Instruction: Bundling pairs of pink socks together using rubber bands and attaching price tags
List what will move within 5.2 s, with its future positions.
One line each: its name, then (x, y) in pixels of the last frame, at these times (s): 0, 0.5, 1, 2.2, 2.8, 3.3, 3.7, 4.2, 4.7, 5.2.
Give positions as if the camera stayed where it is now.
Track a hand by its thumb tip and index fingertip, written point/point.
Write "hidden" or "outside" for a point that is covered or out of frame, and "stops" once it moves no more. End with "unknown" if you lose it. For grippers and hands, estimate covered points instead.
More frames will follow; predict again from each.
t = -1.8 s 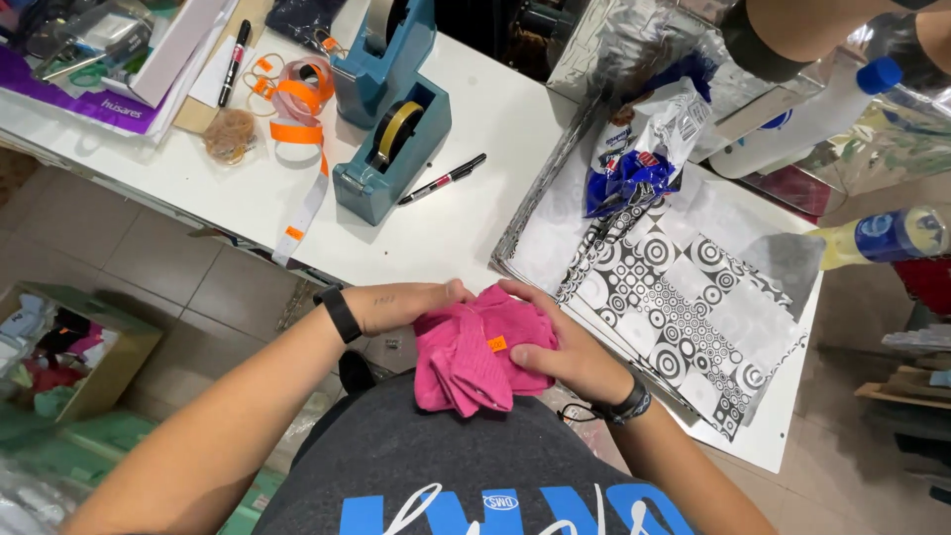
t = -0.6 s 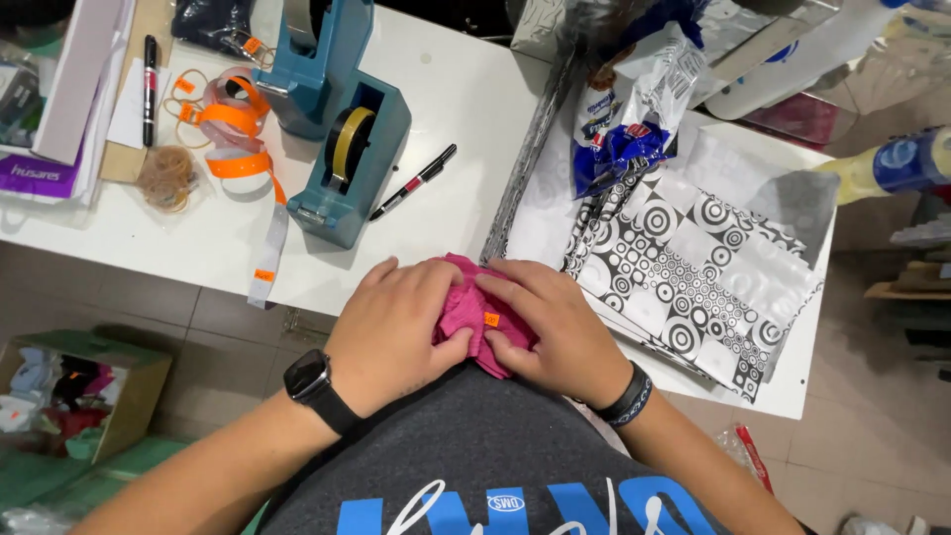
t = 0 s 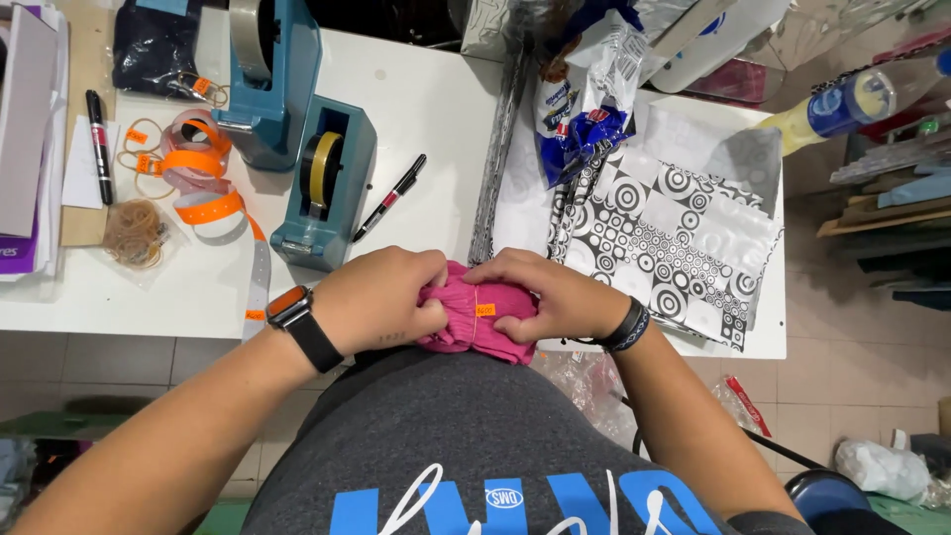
bundle of pink socks: (478, 314) (479, 318) (482, 318) (460, 341) (439, 295) (443, 299) (447, 289) (449, 295) (467, 297) (470, 323)
left hand: (434, 303)/(426, 300) (431, 305)/(429, 303) (468, 293)/(494, 269) (425, 389)/(421, 301) (380, 300)/(396, 284) (427, 326)/(422, 321) (444, 327)/(442, 318) (428, 322)/(430, 319) (442, 298)/(448, 297) (442, 317)/(464, 297)
right hand: (494, 323)/(469, 278) (496, 341)/(489, 292) (492, 328)/(497, 312) (500, 381)/(503, 287) (505, 281)/(507, 247) (424, 352)/(485, 277) (414, 359)/(482, 255) (454, 347)/(493, 255) (455, 344)/(488, 272) (447, 368)/(460, 300)

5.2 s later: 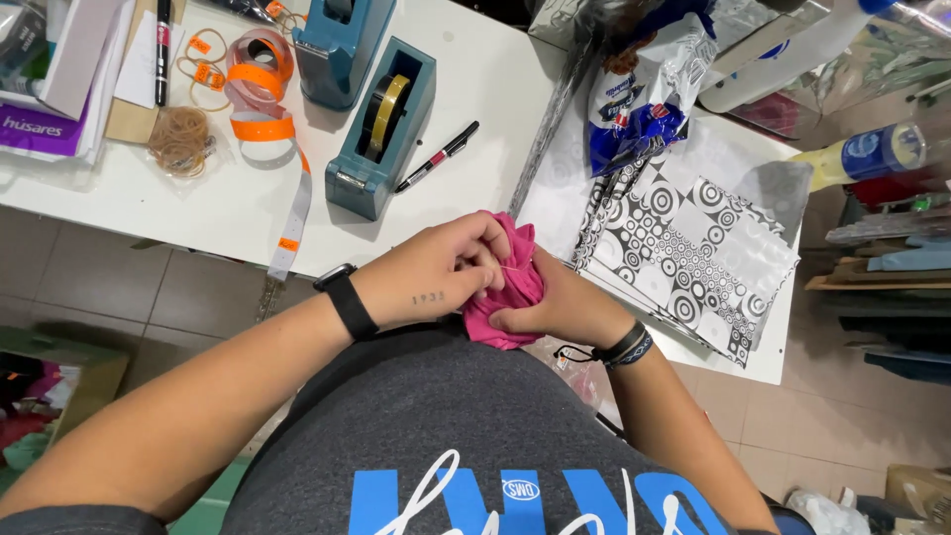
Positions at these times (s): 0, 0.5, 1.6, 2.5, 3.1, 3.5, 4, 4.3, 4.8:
bundle of pink socks: (508, 285) (523, 271) (548, 243) (552, 241) (527, 258) (492, 280) (464, 245) (471, 251) (427, 329)
left hand: (486, 271)/(508, 258) (521, 235)/(527, 234) (540, 223)/(557, 204) (534, 213)/(563, 188) (510, 243)/(451, 248) (475, 259)/(472, 266) (428, 227)/(428, 232) (505, 274)/(433, 229) (450, 350)/(440, 301)
right hand: (480, 323)/(495, 266) (525, 309)/(500, 296) (545, 318)/(553, 305) (533, 305)/(534, 256) (521, 300)/(558, 226) (528, 265)/(512, 293) (512, 270)/(518, 232) (486, 291)/(513, 225) (499, 338)/(478, 257)

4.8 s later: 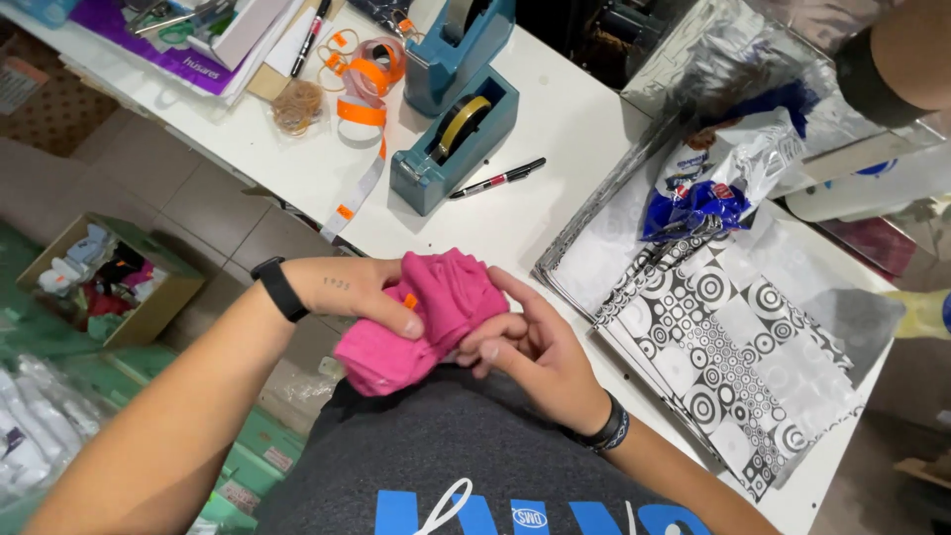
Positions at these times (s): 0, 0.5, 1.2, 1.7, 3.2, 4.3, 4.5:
bundle of pink socks: (423, 320) (270, 412) (50, 303) (106, 274) (156, 287) (200, 286) (225, 270)
tan rubber band: hidden hidden hidden (290, 123) (189, 300) (195, 230) (211, 234)
left hand: (433, 342)/(448, 303) (228, 469)/(363, 364) (9, 306)/(136, 270) (74, 273)/(172, 245) (205, 271)/(194, 269) (166, 277)/(248, 240) (182, 245)/(264, 191)
right hand: (482, 349)/(492, 270) (429, 302)/(424, 292) (309, 142)/(307, 136) (299, 137)/(301, 134) (215, 312)/(187, 218) (235, 278)/(225, 225) (274, 277)/(265, 243)

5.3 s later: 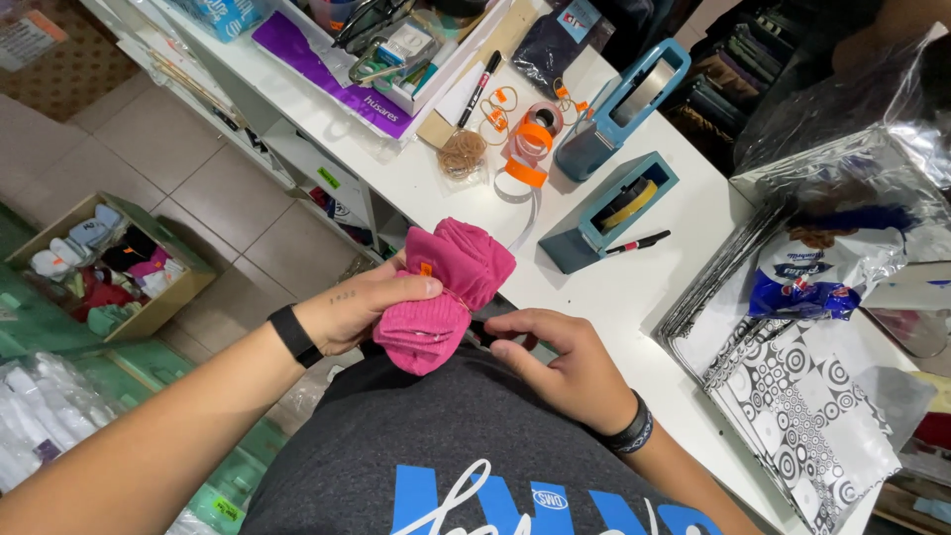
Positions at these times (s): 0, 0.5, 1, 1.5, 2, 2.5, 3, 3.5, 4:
bundle of pink socks: (443, 294) (468, 328) (478, 322) (543, 308) (629, 343) (676, 381) (694, 388) (650, 343) (660, 334)
tan rubber band: (462, 302) (454, 303) (474, 303) (541, 308) (624, 340) (675, 366) (687, 385) (655, 343) (666, 345)
left hand: (436, 285)/(431, 248) (484, 356)/(452, 237) (490, 358)/(477, 235) (523, 320)/(567, 292) (613, 360)/(650, 327) (668, 330)/(667, 342) (659, 338)/(653, 354) (625, 332)/(626, 325) (635, 343)/(640, 336)
right hand: (495, 347)/(488, 326) (472, 307)/(515, 227) (500, 279)/(496, 267) (560, 283)/(579, 287) (655, 322)/(657, 328) (704, 366)/(706, 352) (755, 415)/(745, 347) (708, 360)/(701, 344) (633, 363)/(691, 328)

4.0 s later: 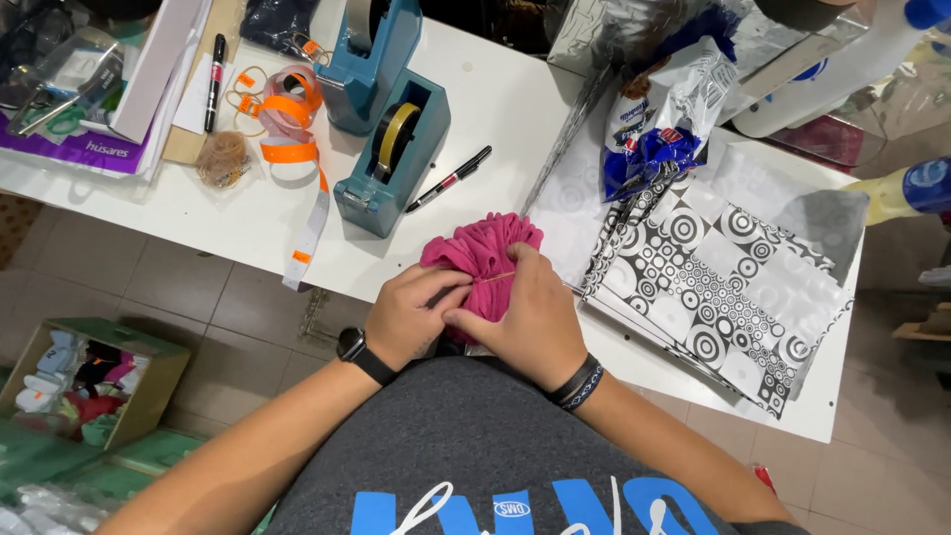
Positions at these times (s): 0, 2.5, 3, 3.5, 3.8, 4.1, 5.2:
bundle of pink socks: (483, 267) hidden hidden (476, 268) (467, 299) (448, 307) (475, 346)
tan rubber band: (493, 276) hidden hidden hidden hidden hidden (460, 344)

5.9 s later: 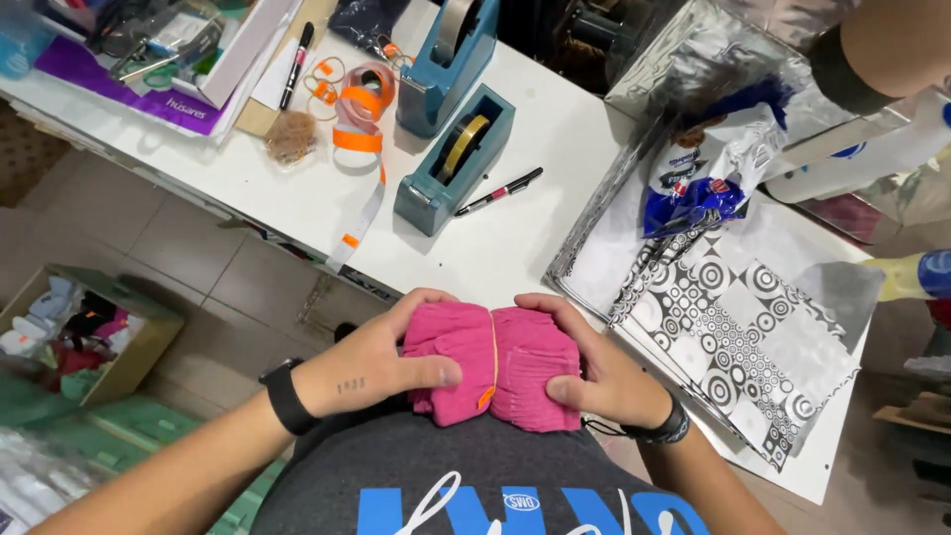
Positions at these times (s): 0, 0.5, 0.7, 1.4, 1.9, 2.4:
bundle of pink socks: (492, 366) (471, 363) (437, 348) (262, 318) (138, 252) (93, 268)
tan rubber band: (493, 349) (475, 349) (440, 335) (268, 320) (162, 266) hidden
left hand: (469, 377)/(463, 305) (454, 363)/(445, 308) (411, 328)/(409, 318) (167, 261)/(249, 294) outside/(70, 274) outside
right hand: (544, 398)/(516, 305) (498, 390)/(484, 307) (480, 346)/(453, 304) (276, 238)/(277, 280) (147, 182)/(152, 215) (211, 196)/(187, 206)

